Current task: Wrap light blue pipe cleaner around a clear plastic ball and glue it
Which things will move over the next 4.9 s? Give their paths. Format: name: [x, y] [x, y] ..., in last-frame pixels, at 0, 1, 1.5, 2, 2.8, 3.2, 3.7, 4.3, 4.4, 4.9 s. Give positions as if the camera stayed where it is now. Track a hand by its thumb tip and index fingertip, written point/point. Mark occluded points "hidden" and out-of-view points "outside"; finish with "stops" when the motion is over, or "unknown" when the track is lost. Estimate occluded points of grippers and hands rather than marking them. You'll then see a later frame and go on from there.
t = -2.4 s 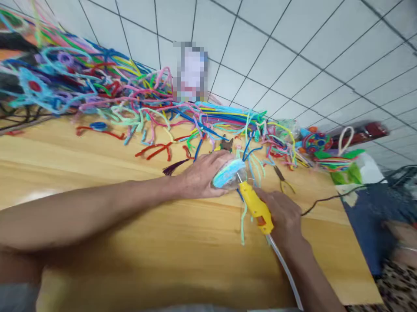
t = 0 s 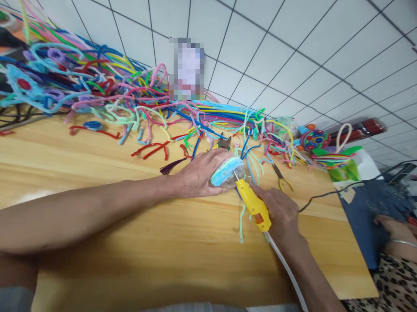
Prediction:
clear plastic ball with light blue pipe cleaner band: [227, 173] [227, 173] [227, 173] [226, 173] [223, 173] [224, 172] [225, 163] [224, 159] stops
yellow hot glue gun: [253, 205] [253, 204] [256, 206] [330, 184] [318, 191] [322, 193] stops
pale green pipe cleaner: hidden hidden hidden [258, 179] [258, 179] [258, 179] [278, 191] [273, 193] [276, 196] [280, 193]
left hand: [225, 191]/[234, 156] [225, 190]/[234, 156] [224, 190]/[234, 156] [223, 192]/[234, 157] [223, 188]/[230, 155] [223, 194]/[232, 153] [231, 187]/[239, 180] [287, 218]/[265, 218] [290, 232]/[268, 229] [273, 219]/[257, 225]
right hand: [254, 203]/[248, 184] [256, 201]/[250, 185] [255, 207]/[250, 185] [298, 183]/[300, 176] [309, 195]/[315, 198] [260, 189]/[261, 189] [273, 178]/[280, 188] [267, 190]/[258, 186] [268, 188]/[259, 187] [273, 187]/[266, 188]

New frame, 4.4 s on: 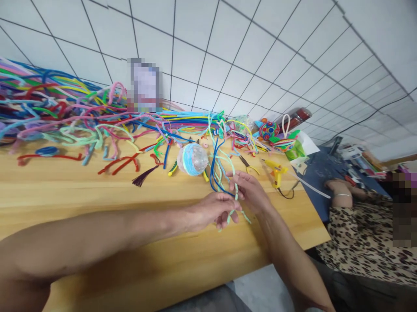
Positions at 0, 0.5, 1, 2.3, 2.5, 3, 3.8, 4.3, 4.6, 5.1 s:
clear plastic ball with light blue pipe cleaner band: [193, 159] [193, 159] [193, 159] [193, 159] [193, 159] [193, 159] [199, 162] [197, 168] stops
pale green pipe cleaner: [235, 180] [238, 177] [242, 163] [236, 166] [225, 172] [231, 168] [232, 146] stops
left hand: [248, 205]/[238, 209] [235, 199]/[229, 209] [240, 191]/[236, 200] [215, 200]/[207, 213] [215, 202]/[210, 211] [206, 189]/[200, 203] [201, 176]/[201, 149] [198, 183]/[201, 153] [201, 186]/[202, 154] [196, 175]/[203, 155]
right hand: [230, 176]/[226, 177] [234, 174]/[233, 177] [248, 172]/[235, 166] [219, 182]/[220, 188] [219, 179]/[218, 185] [211, 178]/[213, 180] [216, 153]/[219, 158] [205, 160]/[209, 164] [204, 161]/[208, 165] [206, 164]/[207, 165]

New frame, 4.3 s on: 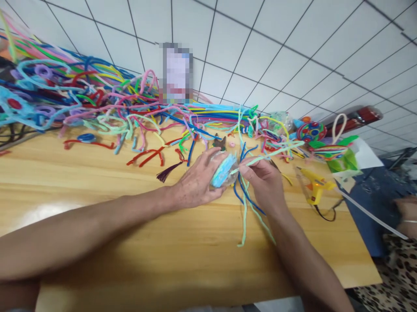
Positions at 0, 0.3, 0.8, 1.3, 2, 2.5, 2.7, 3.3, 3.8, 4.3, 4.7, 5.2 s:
pale green pipe cleaner: [270, 154] [270, 154] [272, 154] [270, 155] [264, 154] [256, 150] [256, 150] [264, 158] [263, 161] [262, 156] [252, 150] [261, 153]
left hand: [222, 186]/[230, 154] [225, 191]/[231, 155] [222, 179]/[233, 158] [224, 177]/[230, 158] [224, 177]/[228, 161] [221, 177]/[228, 161] stops
right hand: [237, 165]/[239, 168] [235, 166]/[237, 169] [235, 168]/[235, 170] [232, 169]/[235, 172] [229, 169]/[233, 168] [229, 169]/[233, 167] [228, 168]/[234, 168] [227, 172]/[230, 172] [226, 172]/[229, 172] [229, 169]/[230, 170] [228, 169]/[234, 160] [228, 170]/[231, 169]

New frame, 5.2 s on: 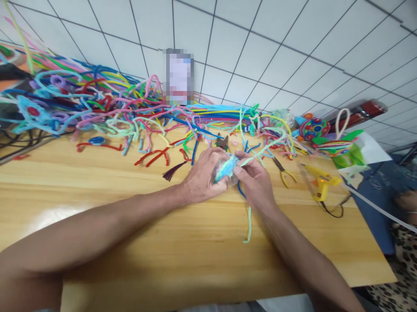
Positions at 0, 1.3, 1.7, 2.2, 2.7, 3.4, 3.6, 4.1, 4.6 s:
pale green pipe cleaner: [264, 149] [255, 148] [254, 149] [253, 149] [253, 149] [259, 145] [258, 145] [258, 147] [254, 146]
left hand: [224, 177]/[231, 159] [224, 178]/[230, 160] [225, 179]/[230, 160] [224, 181]/[230, 160] [225, 181]/[227, 162] [226, 184]/[232, 157] stops
right hand: [232, 167]/[235, 166] [229, 172]/[234, 162] [228, 175]/[234, 163] [227, 175]/[233, 162] [228, 175]/[231, 164] [234, 170]/[237, 170] stops

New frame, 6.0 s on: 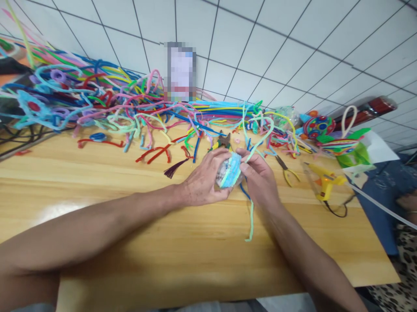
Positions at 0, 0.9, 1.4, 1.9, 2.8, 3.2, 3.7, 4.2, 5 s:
clear plastic ball with light blue pipe cleaner band: [229, 171] [227, 169] [227, 170] [227, 171] [226, 168] [226, 167] stops
pale green pipe cleaner: [260, 142] [262, 145] [263, 146] [248, 144] [248, 144] [248, 144] [249, 143] [246, 138] [245, 141]
left hand: [228, 187]/[235, 156] [230, 184]/[230, 159] [227, 185]/[231, 160] [229, 188]/[236, 155] [230, 182]/[236, 155] [227, 181]/[235, 155] [227, 181]/[236, 153] [232, 177]/[234, 149] [225, 181]/[233, 147]
right hand: [239, 164]/[241, 162] [234, 168]/[236, 168] [233, 168]/[237, 166] [233, 169]/[236, 156] [231, 167]/[236, 156] [231, 168]/[236, 156] [232, 167]/[235, 154] [235, 172]/[239, 157] [236, 167]/[238, 154]

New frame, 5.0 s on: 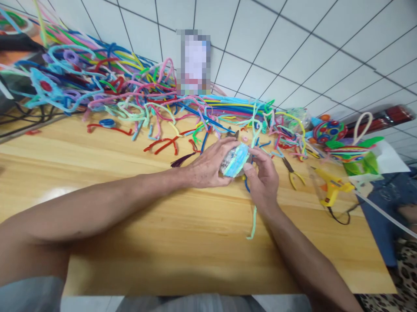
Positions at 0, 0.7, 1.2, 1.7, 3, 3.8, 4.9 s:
pale green pipe cleaner: [255, 139] [270, 143] [272, 147] [272, 147] [283, 156] [267, 150] [261, 175]
left hand: [231, 178]/[244, 144] [233, 179]/[243, 145] [230, 173]/[243, 145] [231, 175]/[244, 148] [233, 174]/[244, 150] [231, 173]/[244, 153] [233, 167]/[243, 150]
right hand: [244, 164]/[247, 151] [248, 165]/[252, 155] [244, 167]/[247, 158] [246, 165]/[248, 160] [250, 165]/[252, 164] [246, 163]/[246, 161] [245, 169]/[243, 162]

